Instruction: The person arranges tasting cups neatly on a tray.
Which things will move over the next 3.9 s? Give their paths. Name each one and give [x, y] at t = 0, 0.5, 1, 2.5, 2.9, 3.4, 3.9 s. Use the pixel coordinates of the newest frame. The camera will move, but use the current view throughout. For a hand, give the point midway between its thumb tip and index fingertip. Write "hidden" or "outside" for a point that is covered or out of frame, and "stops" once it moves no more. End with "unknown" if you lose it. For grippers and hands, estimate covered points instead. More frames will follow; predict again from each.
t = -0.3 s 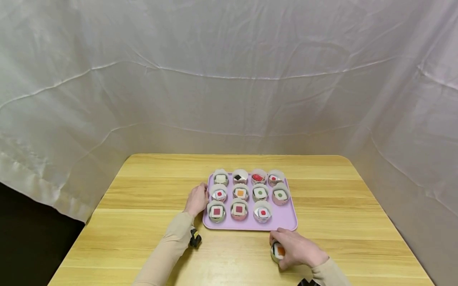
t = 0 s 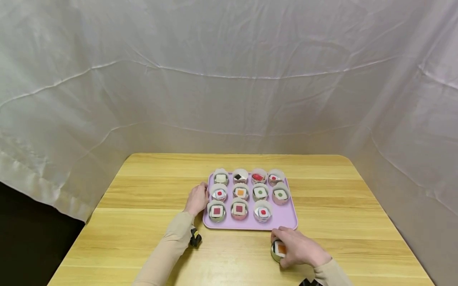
tasting cup with orange-topped sushi: [281, 250] [284, 243] [287, 230] [284, 213] stops
right hand: [280, 255] [282, 247] [285, 232] [282, 213] [282, 211] stops

